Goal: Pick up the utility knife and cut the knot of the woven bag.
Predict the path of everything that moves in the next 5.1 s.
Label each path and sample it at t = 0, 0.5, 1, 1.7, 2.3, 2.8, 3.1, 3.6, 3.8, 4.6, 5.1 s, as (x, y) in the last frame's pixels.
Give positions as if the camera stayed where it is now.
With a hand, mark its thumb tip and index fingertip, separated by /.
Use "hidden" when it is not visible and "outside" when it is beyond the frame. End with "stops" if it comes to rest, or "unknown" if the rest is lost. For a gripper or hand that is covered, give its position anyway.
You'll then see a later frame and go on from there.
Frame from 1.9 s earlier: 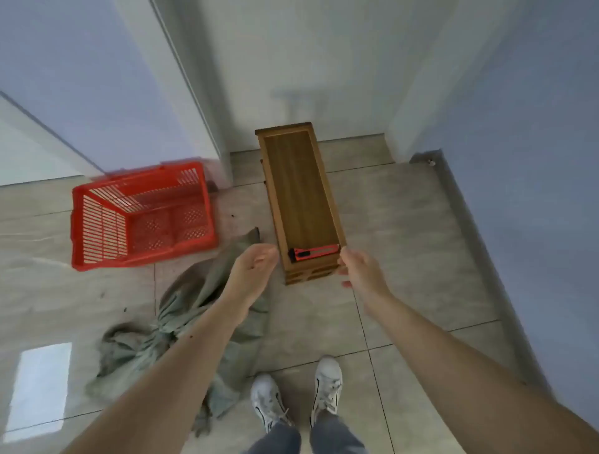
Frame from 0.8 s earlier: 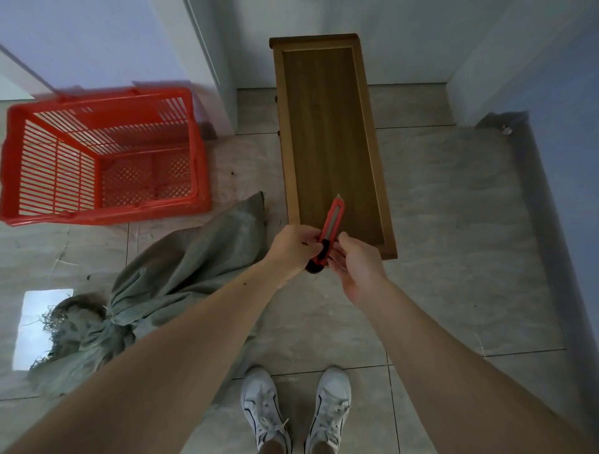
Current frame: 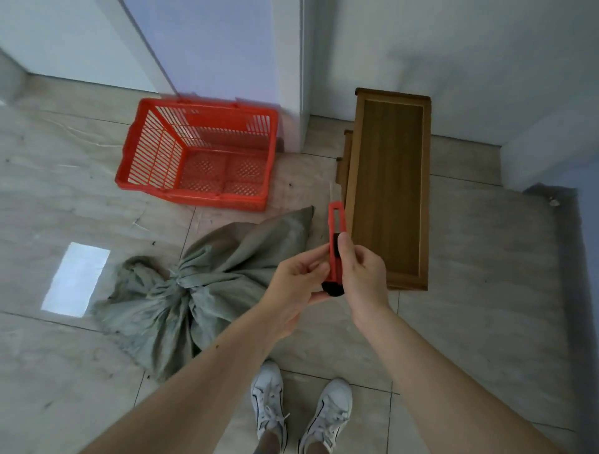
red utility knife: (336, 242) (253, 245) (155, 290) (162, 273) (162, 265) (179, 280) (173, 281) (179, 283) (180, 281) (176, 279) (179, 276)
gray-green woven bag: (206, 290) (206, 290) (206, 290) (211, 309) (202, 277) (204, 285) (201, 285) (206, 285) stops
left hand: (330, 267)/(343, 247) (231, 276)/(246, 271) (142, 303)/(161, 305) (158, 285)/(174, 294) (148, 247)/(142, 252) (139, 256)/(110, 239) (154, 268)/(133, 245) (157, 273)/(136, 243) (158, 272)/(135, 242) (157, 268)/(139, 242) (164, 268)/(158, 252)
right hand: (343, 230)/(328, 256) (250, 230)/(246, 241) (153, 276)/(155, 282) (163, 271)/(170, 275) (159, 253)/(162, 260) (178, 274)/(180, 275) (171, 273)/(180, 280) (177, 276)/(193, 283) (177, 274)/(194, 280) (171, 272)/(187, 276) (173, 270)/(188, 271)

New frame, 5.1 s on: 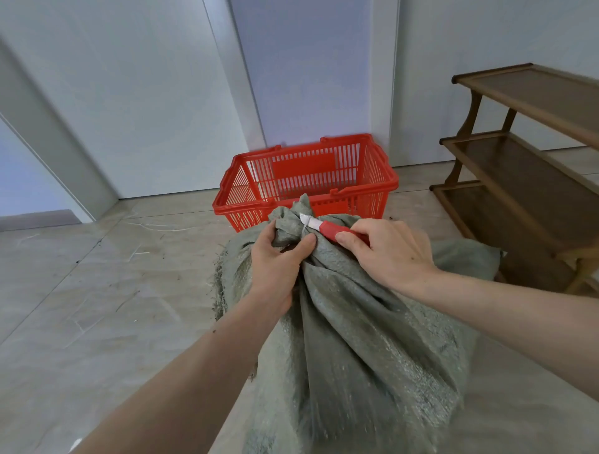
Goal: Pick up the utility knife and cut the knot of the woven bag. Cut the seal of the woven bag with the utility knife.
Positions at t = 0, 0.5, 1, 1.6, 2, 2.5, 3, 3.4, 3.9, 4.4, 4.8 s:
red utility knife: (348, 235) (346, 233) (351, 232) (343, 211) (366, 198) (340, 206) (388, 221) (339, 196) (364, 193) (357, 162) (347, 190)
gray-green woven bag: (348, 323) (344, 327) (350, 330) (354, 334) (348, 327) (363, 343) (376, 346) (378, 332) (378, 323) stops
left hand: (316, 237)/(302, 221) (313, 236)/(297, 219) (317, 243)/(306, 224) (303, 229)/(289, 215) (272, 212)/(281, 205) (273, 214)/(318, 219) (230, 238)/(257, 252) (256, 217)/(307, 216) (207, 191)/(207, 248) (282, 199)/(288, 200) (262, 205)/(303, 220)
right hand: (337, 226)/(350, 244) (336, 220)/(349, 238) (339, 224)/(353, 238) (307, 219)/(332, 224) (338, 208)/(360, 217) (308, 216)/(332, 214) (370, 249)/(381, 243) (307, 204)/(327, 191) (341, 215)/(350, 210) (335, 158)/(338, 176) (324, 195)/(341, 212)

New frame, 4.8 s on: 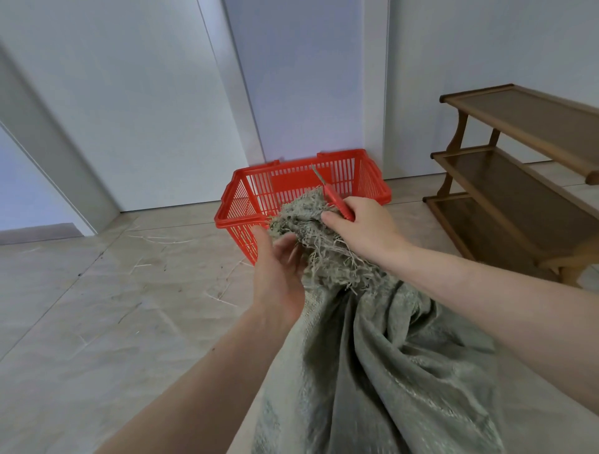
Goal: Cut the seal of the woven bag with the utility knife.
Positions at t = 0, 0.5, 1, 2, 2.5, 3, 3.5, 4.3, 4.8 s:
red utility knife: (342, 207) (335, 217) (357, 198) (371, 193) (370, 198) (372, 211) (361, 184) (379, 187) (366, 196)
left hand: (263, 221)/(301, 234) (305, 228)/(301, 224) (323, 232)/(304, 221) (285, 199)/(282, 212) (306, 231)/(306, 233) (272, 207)/(286, 210) (296, 191)/(291, 200) (329, 237)/(335, 201) (319, 229)/(317, 225)
right hand: (321, 211)/(336, 227) (309, 224)/(323, 225) (338, 193)/(344, 215) (351, 182)/(355, 200) (326, 209)/(346, 210) (356, 229)/(350, 231) (325, 191)/(340, 210) (352, 180)/(348, 199) (328, 216)/(332, 219)

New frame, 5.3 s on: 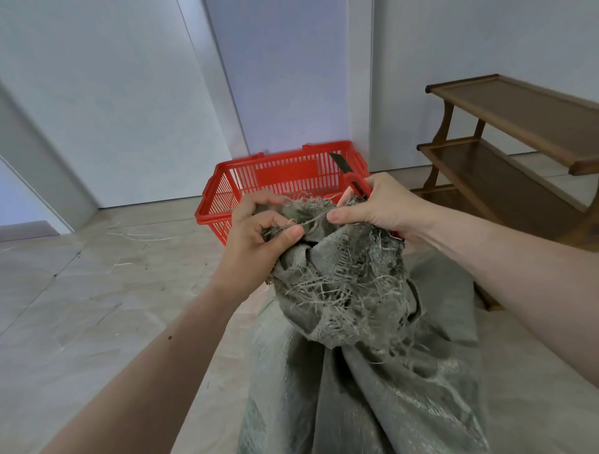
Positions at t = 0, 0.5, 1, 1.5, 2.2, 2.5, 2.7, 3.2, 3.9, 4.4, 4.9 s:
red utility knife: (361, 188) (365, 182) (368, 192) (366, 193) (352, 202) (345, 205) (343, 208) (358, 189) (393, 197) (340, 182) (396, 195)
gray-green woven bag: (360, 328) (361, 328) (362, 316) (359, 315) (357, 319) (358, 324) (358, 322) (353, 337) (358, 324) stops
left hand: (304, 226)/(299, 231) (308, 224)/(305, 227) (305, 213)/(302, 216) (312, 216)/(309, 220) (307, 211)/(313, 204) (306, 210)/(313, 216) (294, 209)/(300, 224) (280, 236)/(272, 264) (245, 209)/(255, 216) (295, 193)/(287, 201) (272, 209)/(270, 227)
right hand: (326, 219)/(337, 214) (322, 197)/(341, 194) (326, 200)/(355, 198) (322, 197)/(352, 199) (316, 200)/(327, 204) (310, 195)/(325, 209) (310, 198)/(324, 210) (316, 169)/(339, 204) (356, 183)/(362, 201) (301, 193)/(315, 166) (363, 172)/(370, 182)

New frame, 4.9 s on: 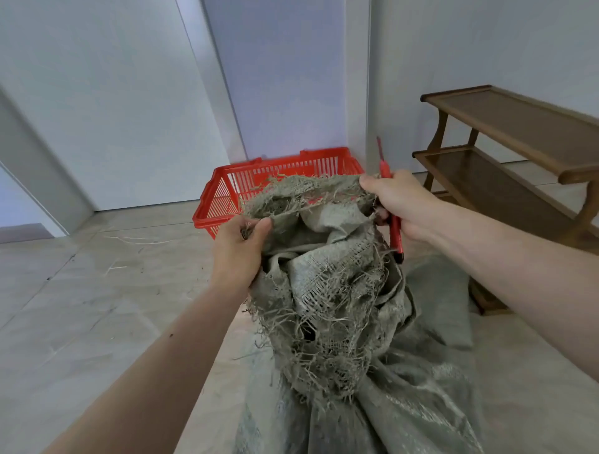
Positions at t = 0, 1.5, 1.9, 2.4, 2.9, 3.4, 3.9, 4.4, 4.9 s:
red utility knife: (390, 201) (358, 175) (353, 174) (361, 181) (362, 180) (361, 186) (353, 179) (345, 179) (362, 131)
left hand: (269, 214)/(266, 232) (297, 214)/(296, 214) (310, 225)/(292, 232) (303, 218)/(288, 217) (313, 214)/(298, 220) (304, 207)/(298, 215) (305, 212)/(297, 227) (309, 200)/(307, 210) (286, 230)/(272, 244)
right hand: (359, 179)/(365, 188) (322, 191)/(337, 191) (318, 190)/(339, 190) (323, 185)/(342, 172) (315, 186)/(342, 174) (312, 188)/(342, 181) (303, 173)/(326, 170) (294, 173)/(314, 173) (333, 101)/(347, 123)

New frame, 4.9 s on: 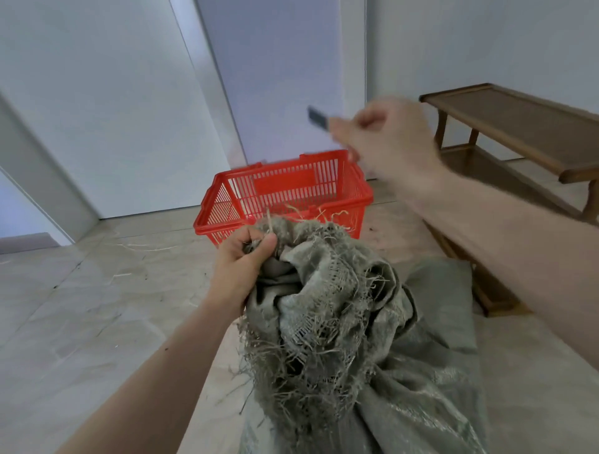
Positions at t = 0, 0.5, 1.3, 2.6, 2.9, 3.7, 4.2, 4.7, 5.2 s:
red utility knife: (358, 138) (388, 204) (369, 179) (373, 186) (374, 158) (351, 178) (351, 172) (355, 183) (375, 186)
gray-green woven bag: (356, 342) (352, 329) (353, 326) (354, 318) (354, 315) (353, 322) (354, 322) (351, 315) (350, 312)
left hand: (284, 237)/(271, 251) (251, 213)/(244, 231) (292, 237)/(286, 237) (324, 207)/(310, 181) (311, 221)/(317, 208) (306, 220)/(307, 220) (311, 223)/(310, 227) (307, 216)/(308, 212) (305, 219)/(303, 215)
right hand: (327, 109)/(343, 130) (354, 181)/(356, 186) (362, 201)/(355, 179) (328, 163)/(333, 179) (340, 154)/(366, 169) (324, 214)/(328, 190) (315, 212)/(327, 182) (324, 178)/(327, 171) (333, 192)/(357, 183)

